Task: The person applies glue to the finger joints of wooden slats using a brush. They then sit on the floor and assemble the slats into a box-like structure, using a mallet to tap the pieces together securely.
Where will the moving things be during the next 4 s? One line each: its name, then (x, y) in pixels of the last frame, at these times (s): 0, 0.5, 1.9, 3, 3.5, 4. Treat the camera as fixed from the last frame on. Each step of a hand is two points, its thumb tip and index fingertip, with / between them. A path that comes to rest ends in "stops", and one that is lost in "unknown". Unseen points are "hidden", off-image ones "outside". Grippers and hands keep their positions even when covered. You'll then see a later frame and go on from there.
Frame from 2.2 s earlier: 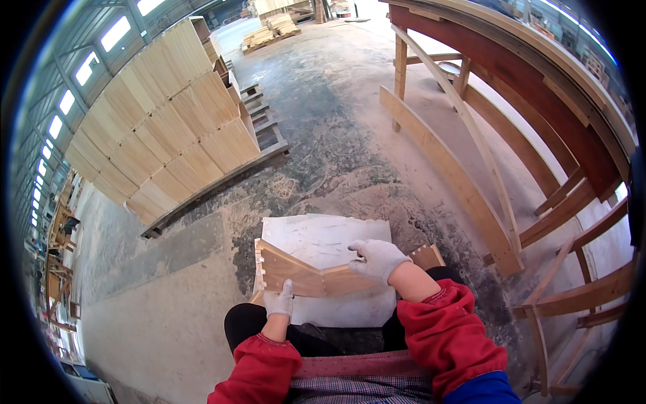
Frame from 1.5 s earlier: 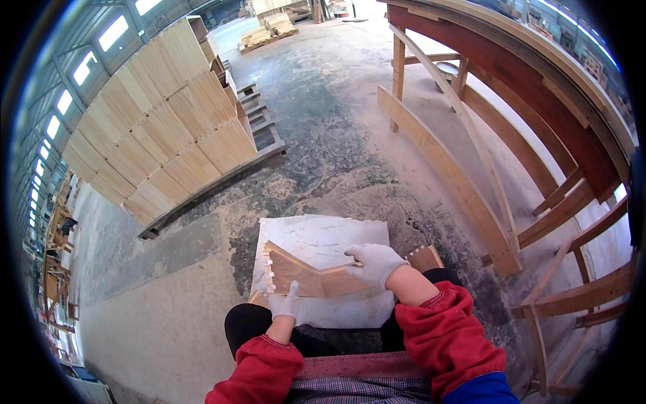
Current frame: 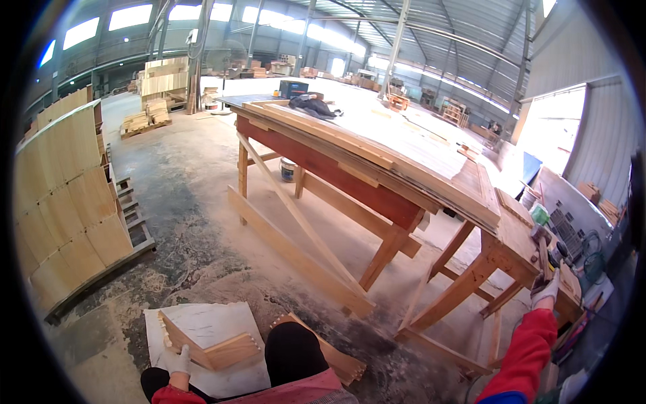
red-headed mallet with wooden handle: (544, 258) (546, 208) (186, 310) (188, 306) (201, 329) (366, 188)
long finger-jointed wooden slat: (184, 341) (186, 341) (194, 338) (199, 334) (199, 346) (175, 333)
left hand: (186, 347)/(178, 347) (189, 346)/(164, 330) (199, 342)/(187, 333) (200, 337)/(191, 332) (198, 336)/(192, 331) (173, 338)/(163, 332)
right hand: (558, 269)/(549, 271) (530, 254)/(524, 246) (223, 336)/(217, 314) (220, 338)/(214, 315) (236, 353)/(232, 333) (366, 241)/(383, 210)

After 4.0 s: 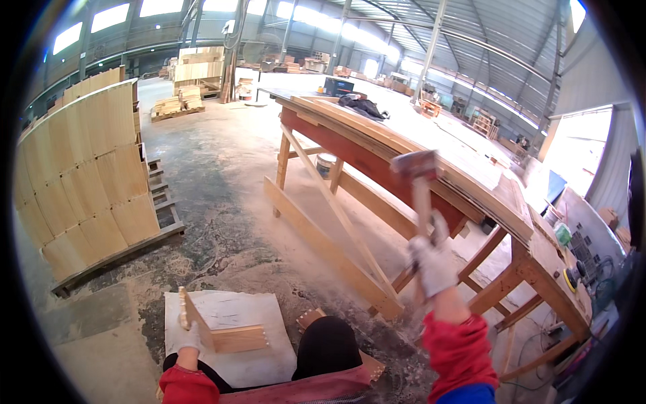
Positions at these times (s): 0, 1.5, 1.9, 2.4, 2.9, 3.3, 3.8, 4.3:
long finger-jointed wooden slat: (313, 320) (326, 336) (282, 262) (273, 306) (272, 310) (273, 311) (267, 309) (266, 309)
left hand: (194, 323)/(184, 316) (230, 343)/(229, 327) (253, 321)/(247, 305) (259, 318)/(257, 306) (231, 298)/(224, 290) (234, 301)/(228, 292) (247, 308)/(240, 297) (276, 322)/(248, 302)
right hand: (416, 242)/(431, 214) (329, 361)/(342, 339) (291, 304)/(304, 266) (272, 323)/(271, 303) (273, 321)/(277, 318) (274, 321)/(278, 317) (266, 320)/(270, 320) (260, 329)/(260, 322)

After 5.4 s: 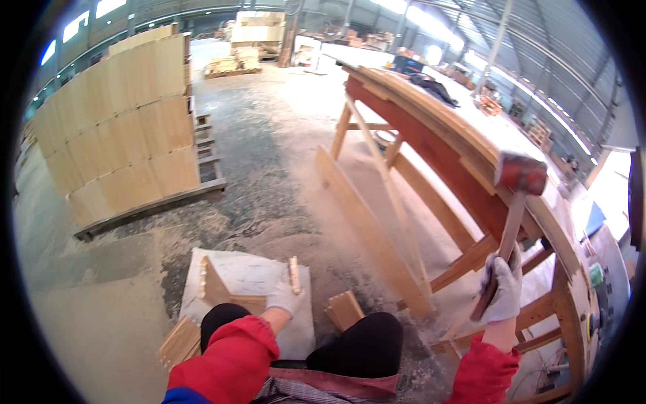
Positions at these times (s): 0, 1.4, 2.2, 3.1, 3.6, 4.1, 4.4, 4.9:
red-headed mallet with wooden handle: (515, 207) (324, 248) (335, 276) hidden hidden hidden hidden hidden
long finger-jointed wooden slat: (294, 276) (289, 277) (278, 275) (280, 289) stops
short pale finger-jointed wooden slat: (179, 341) (179, 341) (179, 341) (179, 341) (184, 343) (189, 350) (181, 345) (137, 287)
left hand: (301, 290)/(281, 265) (297, 290)/(281, 274) (286, 291)/(272, 276) (193, 281)/(172, 255) (202, 365)/(185, 353) (208, 359)/(192, 337) (201, 351)/(177, 336) (117, 299)/(129, 288)
right hand: (494, 264)/(501, 238) (348, 290)/(354, 263) (361, 319)/(368, 292) (448, 251)/(439, 246) (405, 254)/(396, 251) (395, 251)/(386, 248) (377, 252)/(370, 251) (358, 260)/(354, 259)

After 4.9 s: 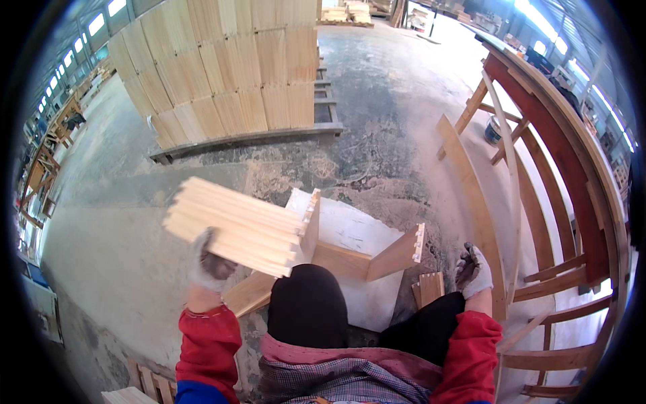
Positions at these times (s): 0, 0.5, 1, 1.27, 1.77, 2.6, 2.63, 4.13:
long finger-jointed wooden slat: (310, 224) (310, 224) (310, 224) (310, 224) (310, 224) (310, 224) (312, 243) (314, 249)
long finger-jointed wooden slat: (398, 254) (398, 254) (391, 267) stops
short pale finger-jointed wooden slat: (237, 226) (361, 221) (362, 219) (362, 216) (363, 223) stops
left hand: (200, 233)/(219, 222) (340, 222)/(339, 217) (343, 222)/(342, 217) (344, 220)/(343, 216) (354, 226)/(352, 223) (321, 241)/(314, 236) (314, 238)/(305, 233) (300, 219)/(293, 213)
right hand: (473, 247)/(468, 244) (441, 257)/(436, 251) (404, 270)/(402, 251) (406, 270)/(404, 249) (410, 272)/(408, 253) (402, 261)/(415, 235) (403, 260)/(417, 234) (408, 216)/(406, 208)

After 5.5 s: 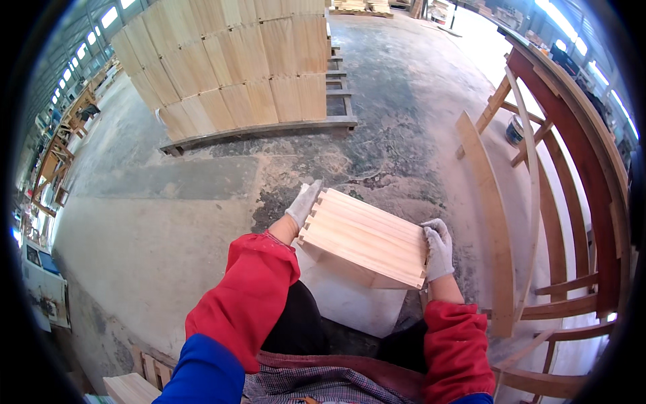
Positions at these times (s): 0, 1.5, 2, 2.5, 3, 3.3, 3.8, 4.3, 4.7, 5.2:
red-headed mallet with wooden handle: hidden hidden hidden hidden hidden hidden (426, 283) (432, 263) (498, 239) (472, 245)
short pale finger-jointed wooden slat: (363, 236) (363, 234) (362, 234) (357, 225) (343, 218) (363, 224) (356, 227) stops
left hand: (316, 181)/(325, 191) (317, 208)/(315, 193) (312, 211)/(312, 199) (303, 203)/(304, 193) (294, 201)/(294, 188) (326, 206)/(314, 173) (331, 208)/(298, 176) (335, 210)/(302, 179) (385, 234)/(378, 200) (384, 231)/(379, 200)
right hand: (425, 231)/(423, 229) (424, 223)/(421, 218) (412, 259)/(421, 244) (439, 246)/(425, 232) unknown

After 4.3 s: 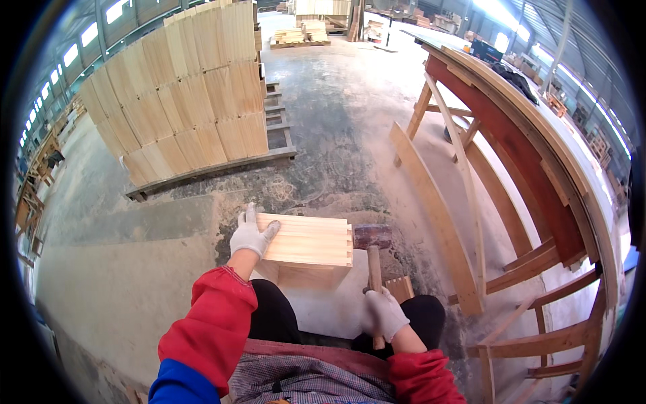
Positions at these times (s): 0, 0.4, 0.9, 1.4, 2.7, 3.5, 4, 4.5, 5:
red-headed mallet with wooden handle: (373, 257) (419, 220) (394, 229) (393, 227) (397, 236) (371, 233) (319, 197) (285, 175) (277, 178)
short pale finger-jointed wooden slat: (305, 239) (303, 238) (300, 238) (302, 237) (303, 234) (303, 232) (303, 230) (305, 229) (309, 226)
left hand: (279, 225)/(249, 205) (324, 238)/(314, 211) (323, 236)/(315, 211) (324, 235)/(317, 210) (324, 232)/(319, 209) (324, 229)/(321, 208) (319, 258)/(317, 229) (321, 254)/(319, 234) (322, 250)/(322, 228)
right hand: (368, 289)/(369, 291) (418, 287)/(423, 267) (402, 289)/(411, 268) (396, 279)/(406, 269) (397, 287)/(409, 275) (383, 288)/(392, 267) (352, 283)/(355, 254) (321, 260)/(326, 240) (313, 252)/(322, 246)

